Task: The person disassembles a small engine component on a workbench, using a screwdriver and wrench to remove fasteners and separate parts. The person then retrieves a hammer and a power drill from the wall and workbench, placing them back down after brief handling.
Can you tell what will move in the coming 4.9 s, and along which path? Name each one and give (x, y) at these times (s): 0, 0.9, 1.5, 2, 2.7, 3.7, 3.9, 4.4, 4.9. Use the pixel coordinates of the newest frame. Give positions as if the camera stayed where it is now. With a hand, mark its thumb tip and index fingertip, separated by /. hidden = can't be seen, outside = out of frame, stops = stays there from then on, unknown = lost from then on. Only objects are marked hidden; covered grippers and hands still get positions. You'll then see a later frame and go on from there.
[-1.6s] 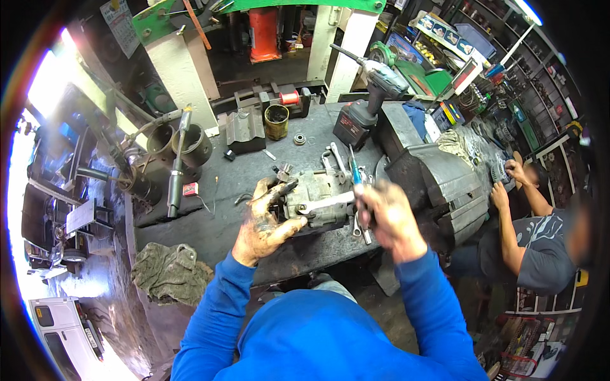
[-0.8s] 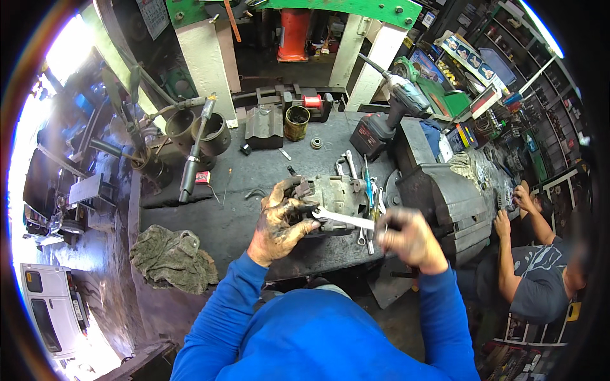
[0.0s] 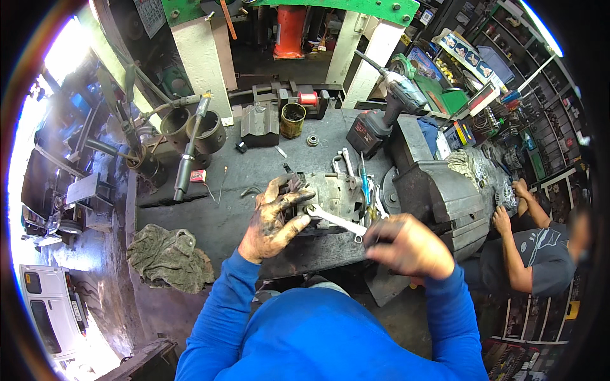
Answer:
silver combination wrench: (337, 221) (318, 181) (314, 183) (318, 186) (349, 202) (335, 223) (333, 219) (348, 181) (372, 187)
left hand: (306, 221)/(307, 194) (308, 215)/(303, 196) (305, 220)/(302, 200) (302, 216)/(302, 197) (309, 220)/(304, 199) (324, 206)/(316, 192) (326, 208)/(319, 192) (329, 204)/(325, 179) (330, 208)/(327, 185)
right hand: (365, 253)/(362, 241) (319, 150)/(323, 159) (306, 156)/(317, 166) (323, 165)/(323, 173) (379, 201)/(367, 197) (346, 249)/(342, 232) (346, 249)/(340, 233) (368, 165)/(366, 165) (343, 242)/(334, 235)

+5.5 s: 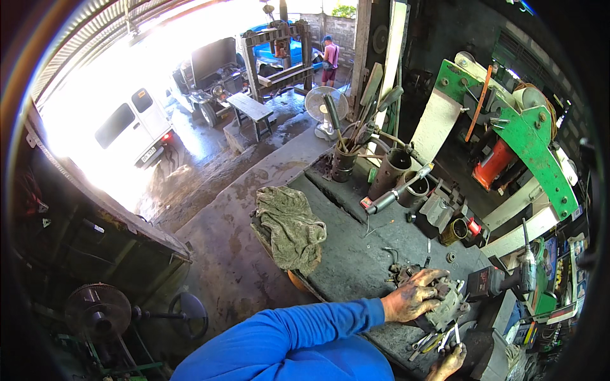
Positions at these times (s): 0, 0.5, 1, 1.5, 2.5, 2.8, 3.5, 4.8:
grey metal gearbox housing: (444, 303) (444, 303) (444, 303) (444, 303) (440, 298) (443, 299) (430, 298) (438, 301)
left hand: (433, 308)/(439, 296) (436, 308)/(446, 298) (438, 307)/(443, 294) (440, 308)/(441, 295) (438, 309)/(443, 294) (443, 307)/(445, 295) (421, 285)/(419, 284) (378, 277)/(387, 270)
right hand: (459, 345)/(459, 345) (468, 341)/(467, 338) (462, 334)/(461, 335) (444, 340)/(447, 335) (443, 307)/(454, 298) (442, 306)/(455, 297) (433, 302)/(440, 291) (415, 359)/(420, 358)

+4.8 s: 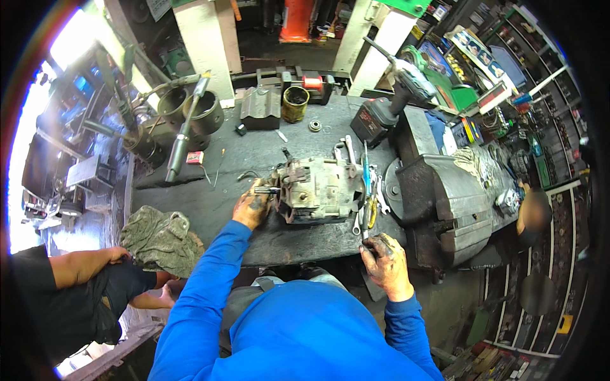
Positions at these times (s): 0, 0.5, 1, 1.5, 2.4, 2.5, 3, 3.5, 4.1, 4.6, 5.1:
square metal cover plate: (301, 190) (301, 190) (301, 190) (301, 190) (301, 190) (301, 190) (301, 190) (301, 190) (303, 189) (309, 177) (249, 203)
blue-handled screwdriver: (366, 170) (366, 170) (366, 170) (366, 170) (366, 170) (366, 170) (373, 161) (359, 234) (354, 231) (388, 208) (378, 218)
left hand: (266, 203)/(268, 189) (288, 239)/(269, 184) (274, 190)/(271, 169) (257, 181)/(259, 165) (276, 218)/(291, 158) (277, 216)/(290, 159) (287, 224)/(280, 167) (292, 214)/(289, 161) (292, 219)/(291, 162) (297, 214)/(290, 143) (256, 222)/(231, 194)
right hand: (364, 249)/(368, 244) (357, 191)/(367, 164) (301, 216)/(301, 158) (305, 210)/(299, 156) (385, 196)/(386, 193) (372, 204)/(376, 201) (369, 172)/(372, 174) (360, 251)/(366, 232) (356, 246)/(361, 229) (385, 221)/(391, 210) (378, 231)/(384, 220)

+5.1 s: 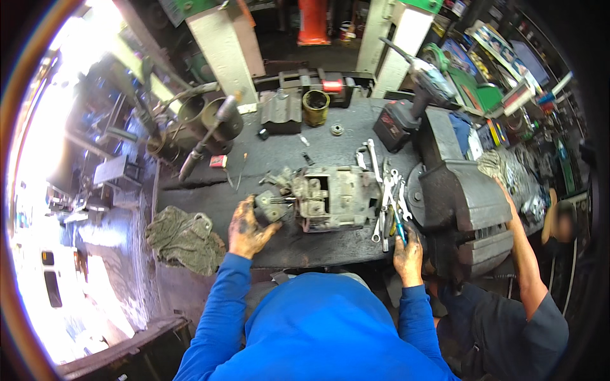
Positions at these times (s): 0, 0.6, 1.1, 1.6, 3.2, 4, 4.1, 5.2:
square metal cover plate: (270, 207) (290, 208) stops
blue-handled screwdriver: (398, 225) (391, 231) (395, 233) (397, 226) (365, 234) (375, 246) (375, 246) (387, 234)
long soldering iron with dark handle: (208, 139) (208, 139) (243, 226) (211, 194) (211, 199) stops
left hand: (277, 225)/(252, 198) (294, 228)/(273, 193) (242, 241)/(232, 232) (208, 198)/(193, 192) (313, 222)/(314, 194) (317, 218)/(316, 189) (317, 218)/(316, 189) (277, 221)/(271, 207)
right hand: (399, 237)/(406, 227) (396, 242)/(403, 230) (399, 243)/(405, 232) (398, 239)/(405, 227) (380, 254)/(382, 234) (390, 266)/(396, 248) (390, 267)/(395, 249) (398, 258)/(403, 244)

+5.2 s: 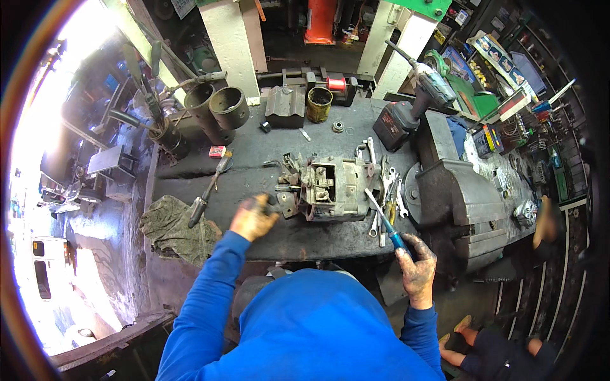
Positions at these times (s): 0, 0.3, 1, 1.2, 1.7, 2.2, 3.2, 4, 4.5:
blue-handled screwdriver: (388, 225) (375, 223) (384, 234) (383, 233) (365, 225) (355, 233) (370, 224) (379, 234) (363, 235)
left hand: (276, 213)/(270, 199) (290, 212)/(286, 199) (312, 215)/(312, 192) (310, 212)/(307, 190) (312, 211)/(307, 193) (313, 211)/(308, 193) (314, 215)/(311, 190) (318, 220)/(317, 191) (305, 212)/(303, 187)
right hand: (396, 250)/(401, 238) (386, 249)/(391, 234) (387, 253)/(391, 235) (387, 253)/(390, 235) (390, 244)/(390, 229) (379, 254)/(381, 240) (378, 263)/(380, 242) (381, 261)/(385, 243) (365, 259)/(366, 244)

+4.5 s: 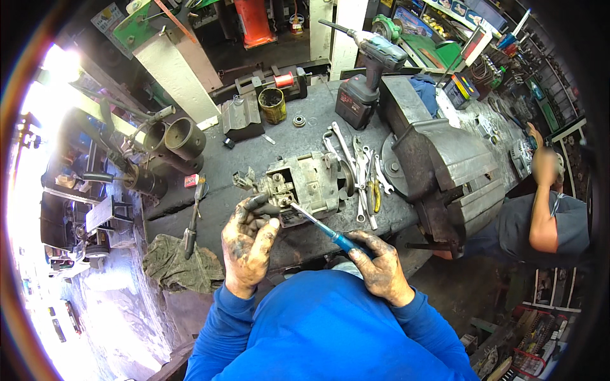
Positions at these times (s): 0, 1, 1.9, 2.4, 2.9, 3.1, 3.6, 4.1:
blue-handled screwdriver: (332, 233) (330, 239) (352, 152) stops
left hand: (273, 223)/(266, 198) (270, 203)/(266, 170) (266, 224)/(226, 194) (239, 255)/(204, 236) (252, 251)/(222, 227) (261, 247)/(234, 221) (265, 248)/(239, 222) (253, 253)/(229, 230)
right hand: (351, 252)/(349, 235) (352, 256)/(347, 238) (370, 165)/(372, 165) (371, 151)/(372, 151) (374, 151)/(377, 152) (379, 151)/(380, 150) (379, 157)/(378, 156) (396, 202)/(392, 190)

